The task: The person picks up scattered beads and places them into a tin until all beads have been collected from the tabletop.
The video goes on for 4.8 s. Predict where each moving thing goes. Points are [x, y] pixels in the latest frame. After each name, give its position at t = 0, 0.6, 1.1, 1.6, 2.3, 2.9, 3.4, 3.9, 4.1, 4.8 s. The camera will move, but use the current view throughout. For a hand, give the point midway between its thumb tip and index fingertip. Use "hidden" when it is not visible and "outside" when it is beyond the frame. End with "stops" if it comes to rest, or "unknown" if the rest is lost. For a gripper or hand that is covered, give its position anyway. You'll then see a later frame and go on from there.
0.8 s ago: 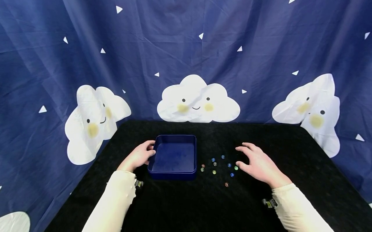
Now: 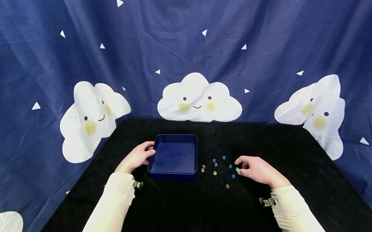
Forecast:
green glass bead: [237, 169] [238, 171] [236, 167] [222, 160] [203, 155] [196, 152] [171, 149] stops
right hand: [237, 169] [238, 172] [236, 169] [221, 161] [201, 155] [193, 152] [195, 147] [210, 148] [217, 150] [230, 160]

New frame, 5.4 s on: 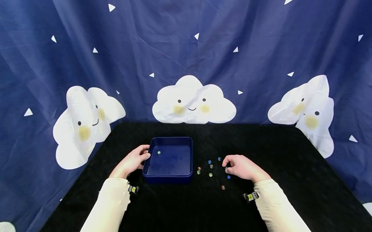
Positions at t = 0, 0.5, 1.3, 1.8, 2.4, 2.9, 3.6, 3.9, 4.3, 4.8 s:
blue glass bead: [226, 168] [226, 167] [221, 159] [215, 159] [198, 155] [160, 148] stops
right hand: [226, 171] [226, 168] [221, 161] [214, 160] [195, 156] [189, 155] [207, 153] [215, 153] [218, 158] [220, 162]

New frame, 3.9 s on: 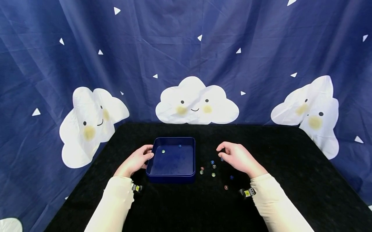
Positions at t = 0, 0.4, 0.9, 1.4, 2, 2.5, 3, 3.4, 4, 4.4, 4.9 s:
blue glass bead: [222, 159] [222, 159] [223, 160] [223, 160] [213, 153] [191, 153] [164, 159] stops
right hand: [218, 154] [221, 158] [222, 162] [223, 162] [210, 156] [190, 153] [199, 152] [213, 155] [227, 173] [230, 178] [232, 180]

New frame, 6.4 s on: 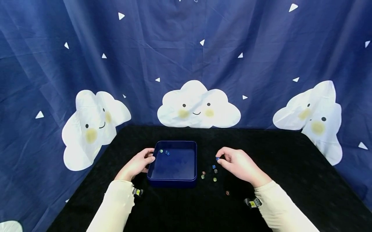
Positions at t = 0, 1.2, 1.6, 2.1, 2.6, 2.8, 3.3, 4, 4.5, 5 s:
blue glass bead: [217, 159] [187, 153] [187, 153] [187, 153] [187, 153] [187, 153] [187, 153] [187, 153] hidden hidden
clear grayish glass bead: [216, 171] [216, 171] [216, 171] [216, 171] [216, 174] [216, 174] [216, 170] [204, 158] [193, 156] [167, 154]
right hand: [218, 160] [203, 158] [216, 163] [216, 173] [217, 177] [217, 177] [216, 174] [203, 159] [192, 157] [195, 156]

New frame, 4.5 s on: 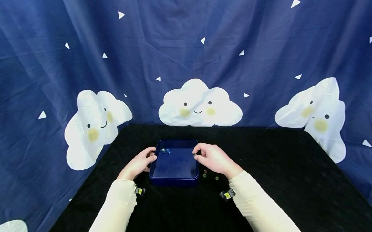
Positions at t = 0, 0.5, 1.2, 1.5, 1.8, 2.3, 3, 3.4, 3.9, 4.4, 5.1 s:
clear grayish glass bead: [195, 155] [169, 153] stops
blue glass bead: [215, 166] [215, 166] [215, 166] [215, 166] [215, 166] [218, 167] [214, 149] [207, 145] [199, 141] [182, 157] [182, 157]
right hand: [193, 156] [196, 155] [212, 159] [214, 164] [216, 169] [217, 169] [212, 151] [205, 146] [196, 142] [193, 143] [209, 148]

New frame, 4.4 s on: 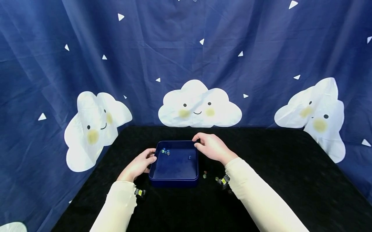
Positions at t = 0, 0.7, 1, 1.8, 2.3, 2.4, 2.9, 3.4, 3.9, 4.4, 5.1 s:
yellow-green glass bead: [217, 179] [217, 179] [217, 179] [217, 179] [217, 180] [218, 180] [217, 178] [214, 165] [205, 154] [196, 150] [194, 155]
right hand: [193, 143] [209, 149] [214, 154] [216, 180] [216, 181] [216, 182] [217, 181] [213, 166] [204, 156] [194, 152] [191, 151]

